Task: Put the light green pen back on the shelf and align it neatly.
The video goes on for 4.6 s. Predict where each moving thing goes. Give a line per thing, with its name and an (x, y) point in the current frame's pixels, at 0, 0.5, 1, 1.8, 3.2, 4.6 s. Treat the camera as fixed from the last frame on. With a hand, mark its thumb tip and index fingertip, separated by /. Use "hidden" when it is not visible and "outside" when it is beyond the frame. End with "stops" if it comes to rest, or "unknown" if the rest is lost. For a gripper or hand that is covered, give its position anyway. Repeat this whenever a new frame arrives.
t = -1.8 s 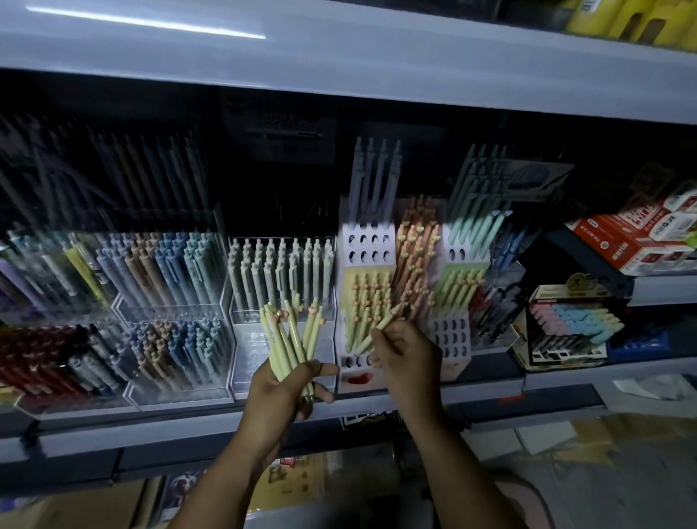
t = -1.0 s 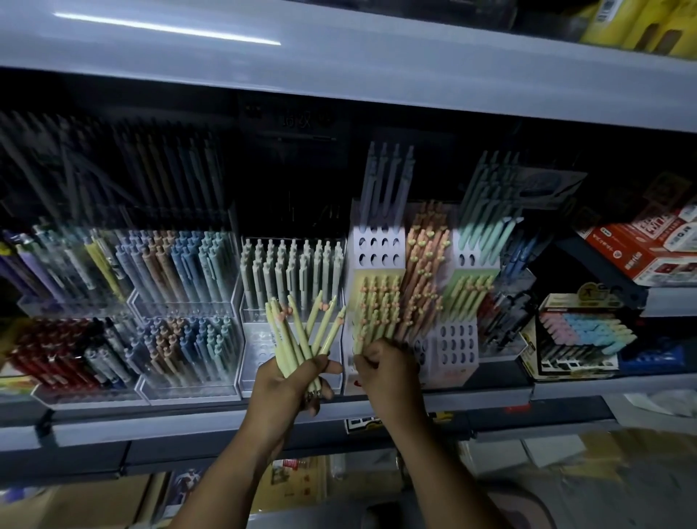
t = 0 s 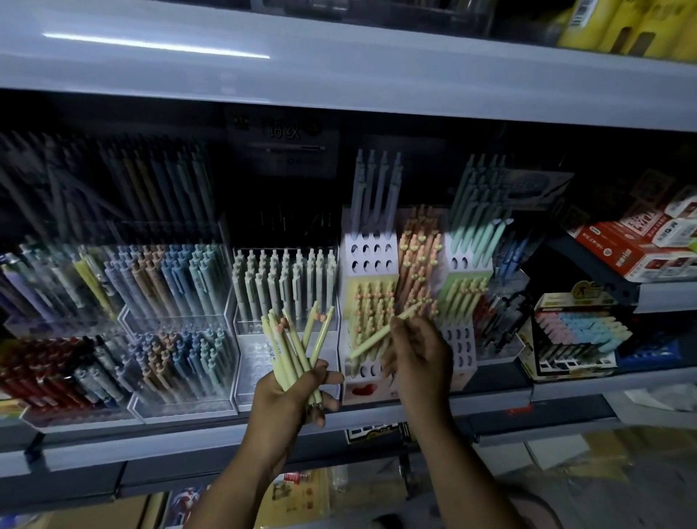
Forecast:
bunch of light green pens: (294, 354) (294, 354) (295, 352) (294, 356) (319, 356) (302, 357)
light green pen: (383, 332) (372, 350) (368, 351) hidden hidden hidden
light green pen: hidden hidden hidden (322, 336) (356, 343) (379, 353)
light green pen: hidden hidden hidden hidden (344, 334) (325, 333)
left hand: (321, 367)/(325, 366) (320, 367)/(324, 365) (319, 365)/(323, 362) (319, 369)/(324, 365) (346, 376)/(352, 377) (330, 375)/(334, 369)
right hand: (396, 323)/(391, 337) (375, 345)/(381, 360) (374, 373)/(374, 381) (352, 363)/(361, 371) (350, 340)/(356, 347) (380, 353)/(386, 366)

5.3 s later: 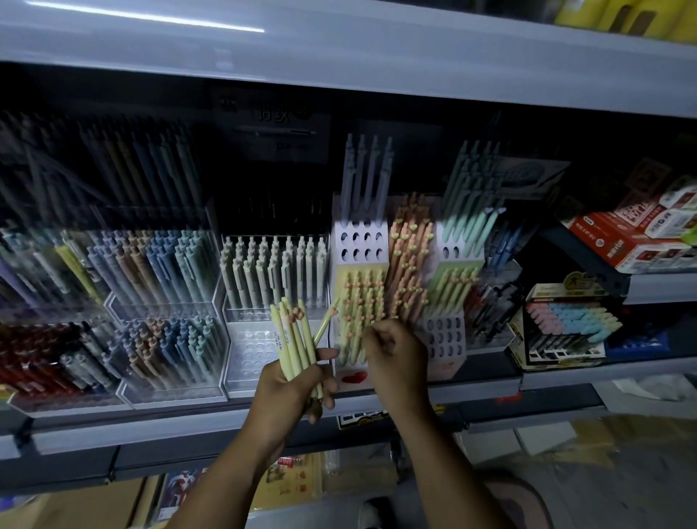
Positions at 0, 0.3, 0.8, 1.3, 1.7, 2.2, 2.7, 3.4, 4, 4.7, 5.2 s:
bunch of light green pens: (297, 346) (313, 348) (302, 343) (302, 341) (312, 341) (351, 348) (390, 330) (398, 329) (400, 327) (417, 322) (417, 322)
light green pen: (323, 326) (346, 331) (402, 326) (377, 341) (378, 341) hidden hidden hidden hidden hidden hidden
light green pen: hidden hidden hidden hidden hidden (371, 335) (423, 323) (457, 301) (438, 305) hidden hidden
light green pen: hidden hidden hidden hidden hidden hidden hidden hidden hidden (430, 308) (449, 304)
left hand: (322, 368)/(333, 355) (335, 376)/(350, 374) (331, 360)/(337, 362) (317, 364)/(332, 356) (326, 360)/(340, 357) (365, 366)/(373, 360) (414, 351)/(418, 346) (421, 344)/(414, 354) (422, 341)/(417, 351) (439, 335)/(438, 339) (441, 331)/(448, 335)
right hand: (366, 329)/(364, 338) (341, 332)/(341, 343) (409, 318)/(407, 327) (378, 338)/(385, 351) (377, 341)/(384, 355) (383, 333)/(379, 337) (420, 323)/(419, 331) (455, 302)/(457, 306) (436, 309)/(442, 313) (435, 302)/(435, 312) (449, 305)/(446, 312)

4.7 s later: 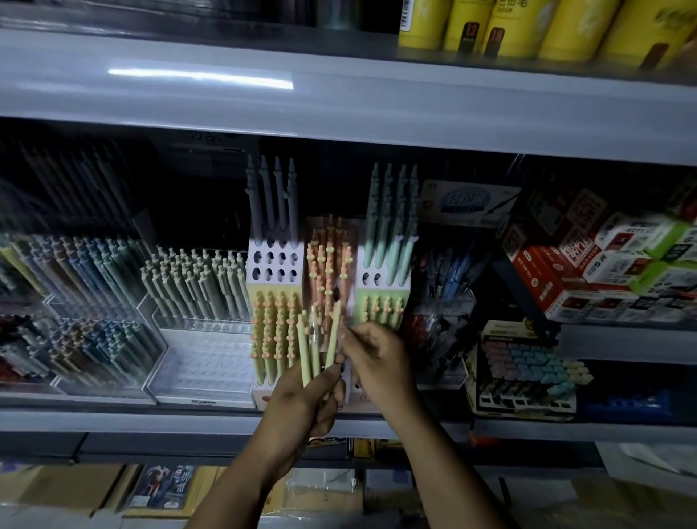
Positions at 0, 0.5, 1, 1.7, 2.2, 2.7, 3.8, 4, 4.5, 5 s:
bunch of light green pens: (316, 350) (312, 351) (316, 355) (315, 356) (319, 353) (329, 349) (325, 351) (325, 352) (335, 353) (337, 353)
light green pen: (333, 337) (356, 335) (392, 326) (374, 332) (374, 331) hidden hidden hidden hidden hidden
light green pen: hidden hidden hidden hidden hidden (344, 339) (385, 332) (385, 333) (386, 335) hidden
left hand: (334, 367)/(339, 371) (339, 363)/(343, 368) (339, 375)/(341, 364) (331, 363)/(344, 362) (334, 367)/(330, 372) (343, 363)/(347, 372) (341, 363)/(343, 366) (339, 363)/(347, 363) (347, 371)/(355, 368) (354, 370)/(364, 371)
right hand: (338, 331)/(340, 342) (354, 336)/(352, 343) (391, 327)/(389, 330) (370, 341)/(375, 344) (371, 336)/(381, 339) (345, 342)/(341, 342) (381, 333)/(388, 344) (382, 335)/(389, 347) (379, 339)/(381, 355) (355, 344)/(356, 348)

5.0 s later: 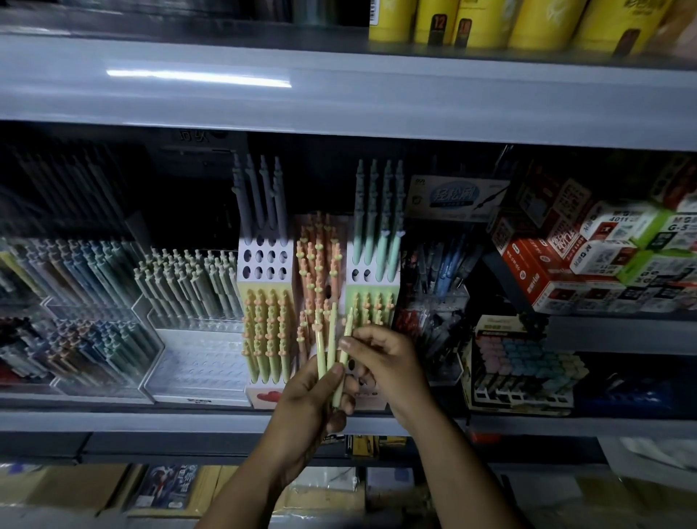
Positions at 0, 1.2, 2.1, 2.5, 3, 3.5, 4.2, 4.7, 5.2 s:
light green pen: (344, 352) (387, 334) (386, 334) hidden hidden hidden hidden hidden hidden
light green pen: hidden (334, 335) (331, 333) (342, 341) (363, 337) (360, 343) (354, 342) (354, 340) hidden
light green pen: hidden hidden hidden hidden (310, 353) (309, 353) (317, 356) (327, 354) (343, 359)
left hand: (343, 366)/(354, 366) (332, 360)/(348, 357) (329, 359)/(343, 362) (338, 366)/(348, 366) (322, 366)/(333, 352) (306, 368)/(332, 370) (322, 374)/(333, 366) (338, 378)/(333, 363) (349, 381)/(352, 366)
right hand: (344, 340)/(345, 344) (385, 334)/(387, 337) (387, 351)/(390, 345) (351, 334)/(350, 354) (371, 330)/(367, 337) (362, 341)/(365, 349) (354, 348)/(359, 354) (354, 353)/(359, 360) (342, 357)/(344, 355)

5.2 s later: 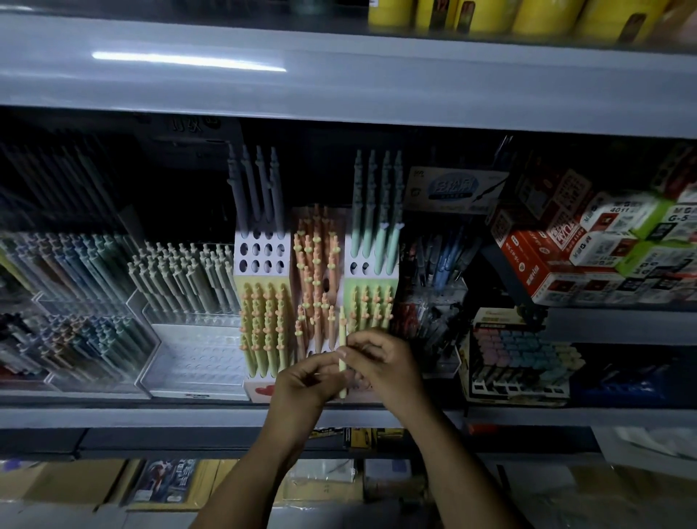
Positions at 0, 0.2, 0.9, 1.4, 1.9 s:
light green pen: (342, 352) (354, 340) (364, 339) stops
left hand: (348, 375)/(351, 360) (341, 380)/(343, 361) (329, 373)/(329, 364) (353, 341)/(350, 343) (351, 338)/(351, 346)
right hand: (341, 350)/(343, 348) (355, 339)/(354, 342) (363, 340)/(368, 349) (366, 347)/(363, 350) (364, 345)/(362, 350)

